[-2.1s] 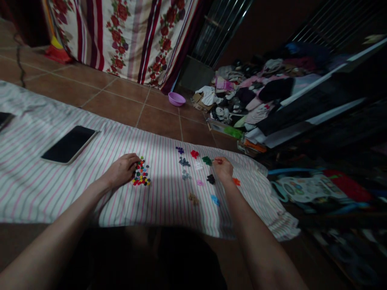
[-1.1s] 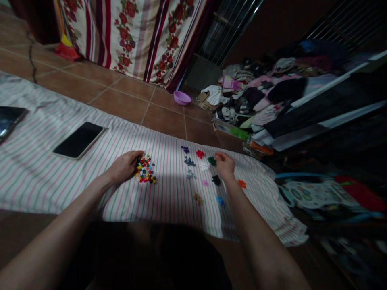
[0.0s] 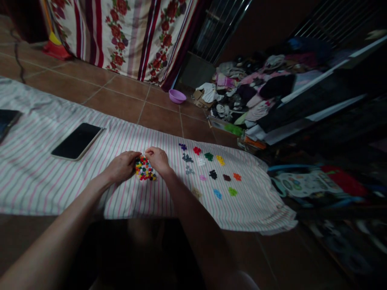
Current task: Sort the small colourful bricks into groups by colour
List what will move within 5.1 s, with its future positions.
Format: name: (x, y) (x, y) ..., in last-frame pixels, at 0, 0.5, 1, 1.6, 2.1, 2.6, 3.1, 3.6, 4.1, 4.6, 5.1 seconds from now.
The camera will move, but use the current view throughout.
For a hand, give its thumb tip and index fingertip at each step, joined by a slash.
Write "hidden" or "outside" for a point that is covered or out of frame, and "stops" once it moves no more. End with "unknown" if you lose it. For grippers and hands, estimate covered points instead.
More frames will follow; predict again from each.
small lime green brick: (145, 154) (155, 152) (203, 171) (233, 194) (234, 193) hidden hidden hidden hidden hidden hidden
small dark grey brick: hidden hidden hidden hidden hidden hidden (154, 166) (154, 166) (156, 166) (186, 154) (190, 157)
right hand: (147, 154)/(144, 155) (157, 154)/(154, 153) (204, 172)/(204, 170) (234, 195)/(234, 194) (237, 198)/(235, 193) unknown

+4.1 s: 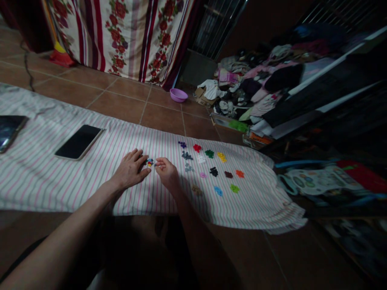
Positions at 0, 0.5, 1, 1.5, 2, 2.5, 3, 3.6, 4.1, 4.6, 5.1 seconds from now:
small dark grey brick: (155, 164) (185, 152) (190, 155) (191, 155) hidden hidden hidden hidden hidden hidden hidden
small dark grey brick: hidden hidden hidden hidden hidden (152, 162) (152, 163) (157, 162) (163, 158) (179, 151) (191, 155)
left hand: (149, 169)/(148, 158) (149, 170)/(148, 158) (148, 170)/(147, 158) (148, 170)/(147, 158) (147, 168)/(147, 157) (140, 177)/(134, 153) (137, 170)/(136, 157) (135, 163)/(139, 154) (143, 164)/(147, 159) (144, 163)/(147, 155) (144, 162)/(146, 156)
right hand: (157, 166)/(155, 161) (186, 153)/(184, 152) (193, 156)/(190, 154) (194, 157)/(191, 153) (173, 156)/(169, 155) (156, 165)/(151, 163) (154, 165)/(152, 165) (160, 165)/(158, 164) (165, 160)/(162, 160) (182, 154)/(178, 151) (193, 155)/(192, 154)

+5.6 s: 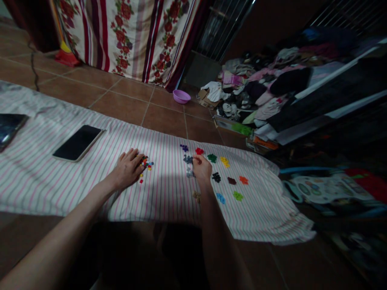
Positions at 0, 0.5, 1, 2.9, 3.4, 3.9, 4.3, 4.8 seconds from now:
small brown brick: hidden hidden (144, 167) hidden (233, 176) (230, 179) hidden hidden
left hand: (142, 165)/(145, 159) (139, 165)/(143, 159) (136, 165)/(141, 159) (147, 172)/(145, 157) (147, 169)/(146, 157) (142, 169)/(144, 167) (142, 164)/(143, 160) (129, 161)/(135, 158)
right hand: (195, 160)/(192, 158) (170, 160)/(167, 158) (146, 168)/(144, 167) unknown

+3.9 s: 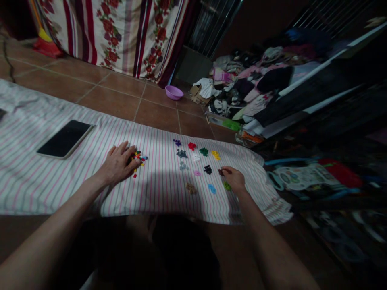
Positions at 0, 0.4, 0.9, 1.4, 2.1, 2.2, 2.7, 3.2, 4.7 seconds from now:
small dark grey brick: hidden hidden hidden (146, 158) (147, 158) (147, 158) (150, 158) (152, 157) (185, 152)
left hand: (136, 164)/(137, 162) (136, 158)/(137, 155) (122, 156)/(128, 154) (116, 161)/(126, 157) (121, 162)/(133, 155) (124, 162)/(135, 155) (128, 160)/(138, 154) (127, 158)/(137, 153) (125, 155)/(132, 151)
right hand: (225, 171)/(221, 169) (228, 168)/(225, 165) (177, 157)/(174, 155) (150, 159)/(145, 158) (149, 160)/(147, 158) (149, 160)/(147, 159) (151, 160)/(149, 158) (154, 159)/(151, 156) (188, 152)/(185, 149)

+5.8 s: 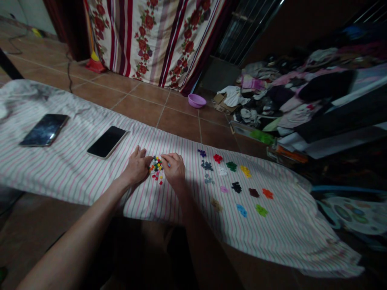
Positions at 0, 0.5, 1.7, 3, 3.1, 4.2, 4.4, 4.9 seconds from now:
small dark grey brick: hidden hidden (162, 157) (209, 164) (209, 165) hidden hidden hidden
right hand: (163, 159)/(159, 157) (155, 158)/(153, 157) (166, 158)/(161, 156) (213, 165)/(210, 162) (213, 166)/(210, 163) (182, 163)/(172, 163) (173, 166)/(163, 166) (169, 164)/(159, 161)

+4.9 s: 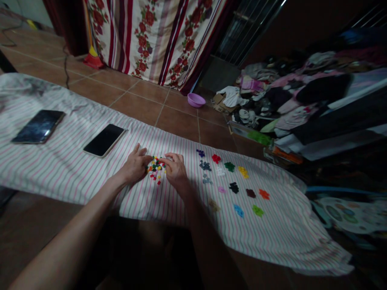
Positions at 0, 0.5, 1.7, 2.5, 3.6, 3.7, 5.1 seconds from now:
small dark purple brick: hidden hidden hidden hidden (152, 156) (153, 155) (198, 151)
left hand: (144, 163)/(155, 162) (144, 161)/(150, 164) (142, 160)/(149, 160) (143, 160)/(151, 159) (152, 161)/(153, 163) stops
right hand: (167, 164)/(157, 160) (157, 160)/(151, 159) (153, 158)/(151, 160) (153, 158)/(150, 157) (153, 155)/(153, 157) (154, 154)/(153, 156) (197, 155)/(196, 154)

